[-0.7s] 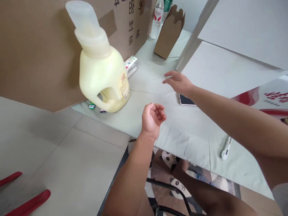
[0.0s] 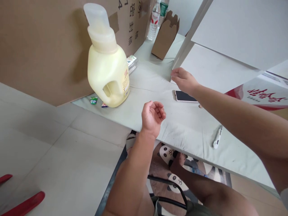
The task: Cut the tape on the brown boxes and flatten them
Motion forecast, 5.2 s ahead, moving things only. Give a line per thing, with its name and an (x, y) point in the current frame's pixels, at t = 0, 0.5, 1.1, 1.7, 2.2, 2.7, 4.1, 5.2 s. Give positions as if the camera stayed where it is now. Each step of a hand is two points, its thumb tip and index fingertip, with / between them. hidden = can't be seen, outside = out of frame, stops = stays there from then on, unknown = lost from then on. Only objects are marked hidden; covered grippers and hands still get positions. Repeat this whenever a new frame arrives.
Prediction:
small brown cardboard box: (165, 36) (165, 36) (165, 36) (161, 53) (185, 97) (230, 137) (216, 138) (203, 124)
left hand: (151, 102)/(161, 107) (150, 102)/(158, 107) (156, 100)/(164, 106) (154, 101)/(162, 106) (146, 100)/(152, 101) (210, 116)/(205, 113) (198, 116)/(207, 115) (182, 109)/(195, 105)
right hand: (171, 78)/(170, 74) (165, 86)/(164, 83) (172, 91)/(171, 89) (165, 62)/(165, 43) (211, 113)/(212, 115) (256, 144)/outside (242, 149)/(238, 148) (228, 150)/(238, 133)

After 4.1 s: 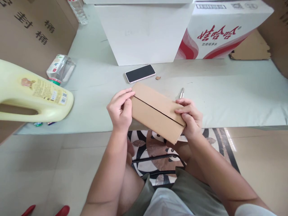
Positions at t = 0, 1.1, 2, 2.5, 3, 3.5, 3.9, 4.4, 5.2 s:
small brown cardboard box: (158, 112) (150, 101) (169, 100) (158, 106) (158, 106) (160, 104) (161, 104) (162, 104) (165, 103)
white utility knife: (181, 94) (181, 94) (181, 94) (181, 94) (181, 94) (184, 99) (199, 99) (231, 131) (198, 142)
left hand: (128, 99)/(136, 94) (114, 97)/(121, 89) (149, 108)/(147, 115) (144, 107)/(148, 95) (141, 106)/(145, 93) (144, 106)/(147, 93) (143, 106)/(147, 92) (145, 106)/(148, 92) (149, 108)/(150, 93)
right hand: (182, 113)/(176, 114) (179, 117)/(182, 97) (180, 106)/(179, 90) (167, 114)/(164, 102) (172, 111)/(166, 100) (177, 109)/(177, 107) (200, 106)/(197, 96) (222, 130)/(224, 127) (182, 132)/(176, 130)

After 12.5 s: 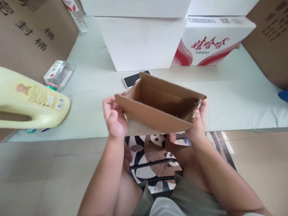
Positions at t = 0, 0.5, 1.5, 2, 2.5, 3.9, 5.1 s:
small brown cardboard box: (160, 105) (165, 108) (167, 113) (166, 114) (165, 113) (179, 107) (157, 114)
left hand: (113, 110)/(115, 101) (132, 103)/(133, 106) (141, 104)/(144, 100) (142, 103)/(147, 100) (140, 104)/(146, 103) (150, 106)/(154, 115) (145, 111)/(148, 101)
right hand: (194, 111)/(197, 98) (192, 114)/(199, 102) (194, 114)/(190, 109) (192, 115)/(188, 103) (203, 113)/(198, 104) (198, 124)/(203, 98) (171, 133)/(165, 112)

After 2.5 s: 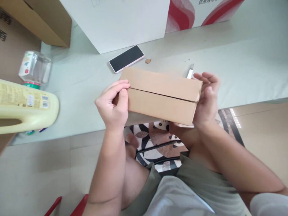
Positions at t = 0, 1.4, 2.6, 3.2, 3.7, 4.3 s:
small brown cardboard box: (160, 96) (178, 85) (147, 99) (146, 99) (148, 100) (156, 96)
white utility knife: (190, 71) (190, 71) (190, 71) (180, 83) (186, 86) (194, 118)
left hand: (125, 89)/(132, 87) (140, 91)/(149, 100) (129, 97)/(134, 83) (128, 97)/(132, 83) (130, 98)/(132, 84) (140, 100)/(139, 82)
right hand: (207, 89)/(200, 77) (199, 104)/(207, 66) (167, 119)/(158, 94) (173, 100)/(176, 94) (180, 97)/(181, 92) (189, 124)/(191, 125)

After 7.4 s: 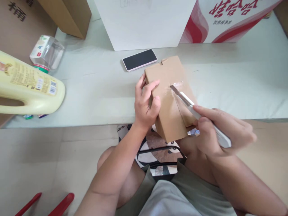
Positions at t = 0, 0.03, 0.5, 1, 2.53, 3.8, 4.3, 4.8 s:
small brown cardboard box: (171, 98) (170, 98) (171, 97) (171, 97) (170, 88) (165, 83) (159, 95) (149, 86)
white utility knife: (202, 117) (202, 117) (210, 121) (227, 107) hidden hidden hidden (203, 78)
left hand: (158, 99)/(158, 82) (158, 99)/(158, 82) (155, 97)/(157, 81) (154, 97)/(156, 81) (132, 83)/(135, 82) (133, 83)/(135, 78) unknown
right hand: (202, 117)/(192, 108) (201, 116)/(191, 107) (208, 122)/(200, 116) (223, 119)/(230, 107) (184, 110)/(191, 88) (200, 96)/(193, 91) (216, 97)/(206, 96) (197, 98)/(196, 100)

